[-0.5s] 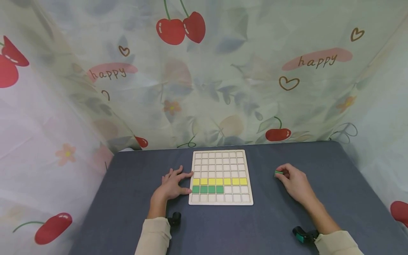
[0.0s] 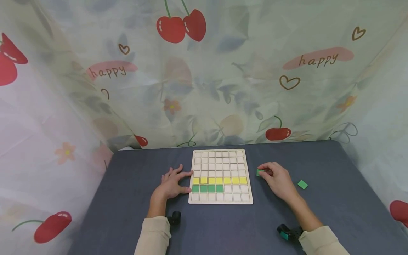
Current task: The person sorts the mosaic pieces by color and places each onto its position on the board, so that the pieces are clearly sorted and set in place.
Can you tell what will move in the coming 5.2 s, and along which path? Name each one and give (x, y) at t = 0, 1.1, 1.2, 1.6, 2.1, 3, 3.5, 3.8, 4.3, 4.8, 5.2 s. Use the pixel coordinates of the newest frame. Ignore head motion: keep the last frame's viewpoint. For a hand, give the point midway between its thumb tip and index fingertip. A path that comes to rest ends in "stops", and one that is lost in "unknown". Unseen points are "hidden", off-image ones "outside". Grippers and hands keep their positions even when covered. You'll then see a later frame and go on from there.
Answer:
green square mosaic tile: (259, 173) (230, 187) stops
right hand: (257, 170) (229, 184) (227, 185) (227, 185) (227, 187) (233, 172) (244, 171) (255, 171) (276, 172) (291, 176) (298, 182)

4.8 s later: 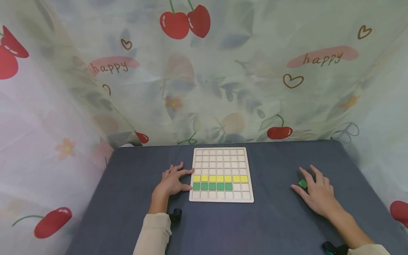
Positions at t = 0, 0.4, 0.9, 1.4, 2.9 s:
green square mosaic tile: (303, 183) (304, 183) (299, 182) (287, 178) hidden
right hand: (292, 175) (299, 181) (294, 181) (282, 178) unknown

